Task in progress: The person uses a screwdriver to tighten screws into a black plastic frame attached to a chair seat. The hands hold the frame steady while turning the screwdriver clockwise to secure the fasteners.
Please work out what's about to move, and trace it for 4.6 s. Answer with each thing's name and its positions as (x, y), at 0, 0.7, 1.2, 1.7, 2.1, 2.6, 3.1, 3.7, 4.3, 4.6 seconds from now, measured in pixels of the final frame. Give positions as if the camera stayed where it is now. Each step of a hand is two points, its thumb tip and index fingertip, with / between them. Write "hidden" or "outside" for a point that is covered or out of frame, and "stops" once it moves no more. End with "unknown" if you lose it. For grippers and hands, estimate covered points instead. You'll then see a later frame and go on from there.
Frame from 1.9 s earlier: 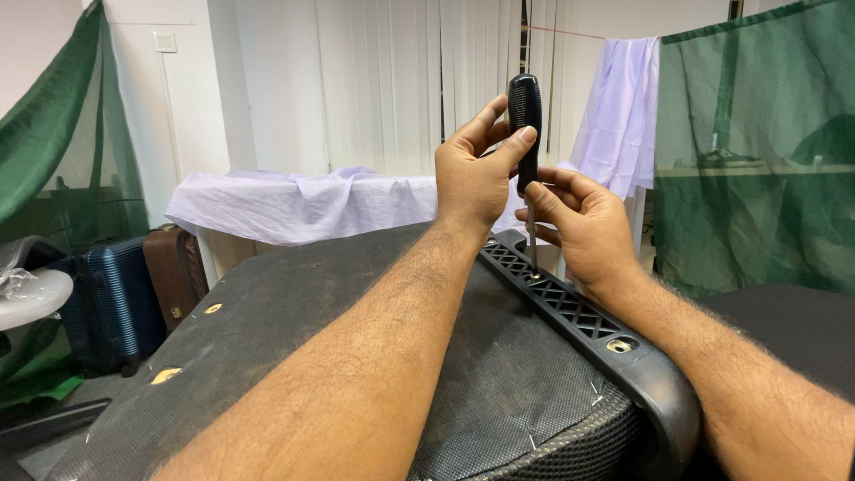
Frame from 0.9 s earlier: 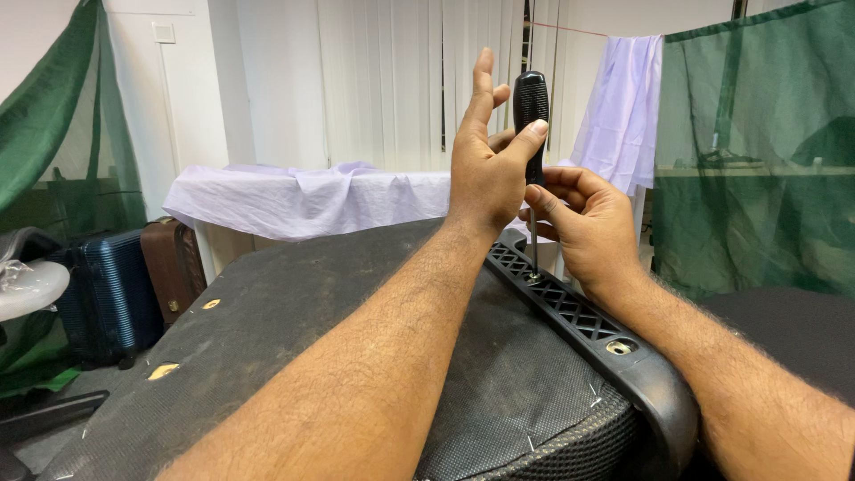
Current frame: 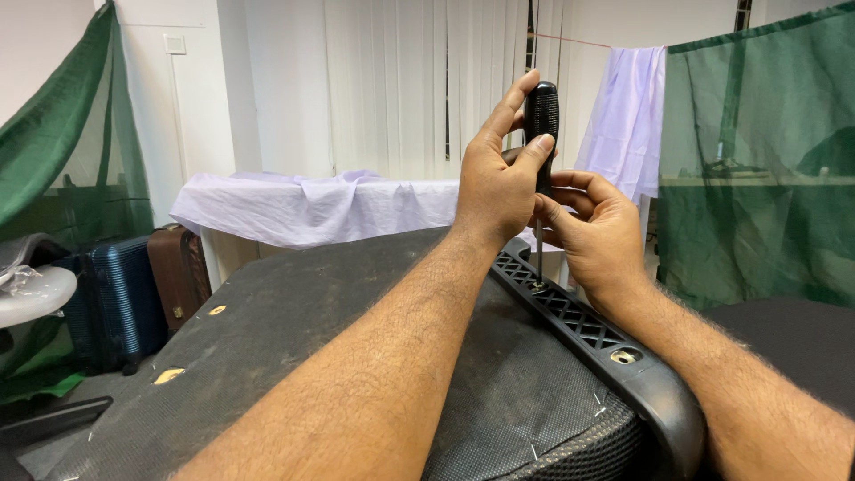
left hand: (541, 139)/(532, 74) (552, 139)/(533, 71) (545, 136)/(535, 65) (555, 143)/(528, 71) (548, 144)/(539, 76) (549, 146)/(524, 76) (556, 149)/(534, 80) (550, 155)/(524, 84) (547, 162)/(528, 93) (551, 164)/(522, 96)

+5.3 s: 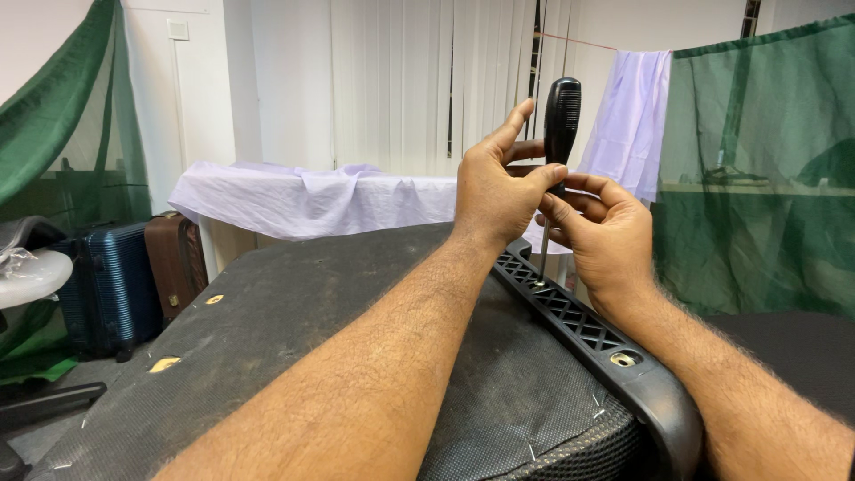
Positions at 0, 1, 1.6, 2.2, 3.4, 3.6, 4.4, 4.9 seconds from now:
right hand: (550, 197)/(559, 179) (550, 195)/(558, 179) (561, 189)/(546, 184) (559, 188)/(550, 183) (562, 189)/(556, 179) (555, 193)/(556, 183) (553, 195)/(554, 186) (561, 192)/(544, 189)

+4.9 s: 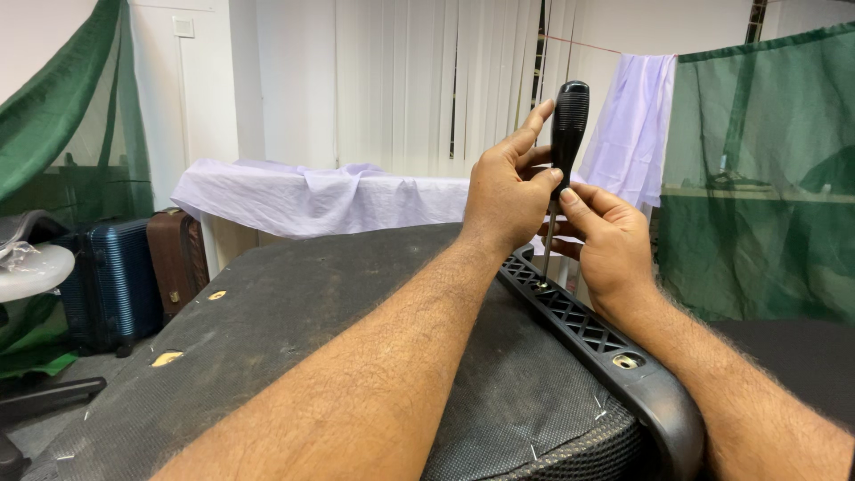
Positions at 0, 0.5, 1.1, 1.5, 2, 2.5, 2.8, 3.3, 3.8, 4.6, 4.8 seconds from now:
left hand: (555, 171)/(545, 99) (557, 173)/(540, 101) (562, 160)/(541, 85) (554, 155)/(541, 86) (567, 156)/(540, 84) (561, 158)/(546, 90) (565, 160)/(543, 91) stops

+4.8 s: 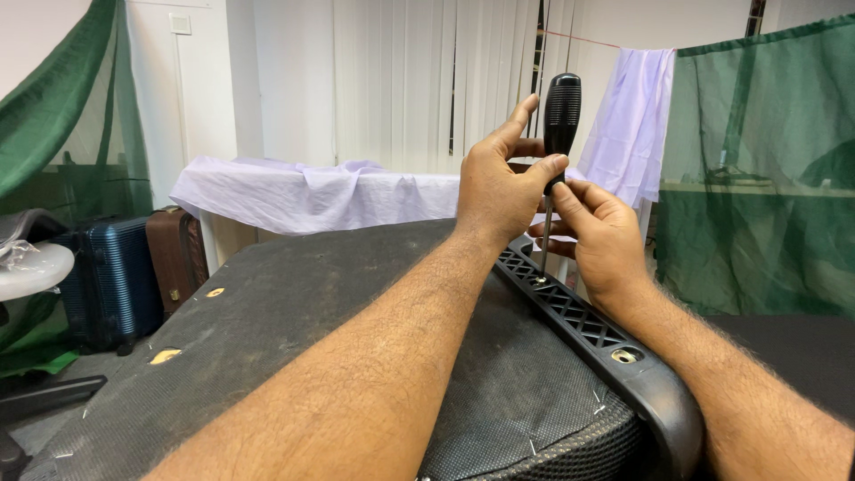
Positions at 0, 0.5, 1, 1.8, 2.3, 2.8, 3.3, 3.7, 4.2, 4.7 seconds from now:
black-handled screwdriver: (556, 156) (555, 158) (559, 157) (561, 159) (565, 158) (557, 164) (551, 163) (552, 164) (548, 169) (539, 172)
left hand: (559, 161)/(532, 97) (558, 156)/(538, 93) (565, 162)/(538, 96) (560, 163)/(540, 96) (570, 154)/(536, 70) (559, 145)/(548, 70) (557, 153)/(517, 74) (568, 165)/(543, 113) (544, 176)/(533, 134) (566, 188)/(544, 164)
right hand: (563, 188)/(544, 189) (554, 196)/(539, 191) (562, 190)/(541, 198) (567, 189)/(542, 196) (572, 185)/(549, 186) (565, 189)/(542, 194) (559, 195)/(537, 191) (543, 211)/(535, 204) (545, 220)/(536, 214) (542, 221)/(533, 213)

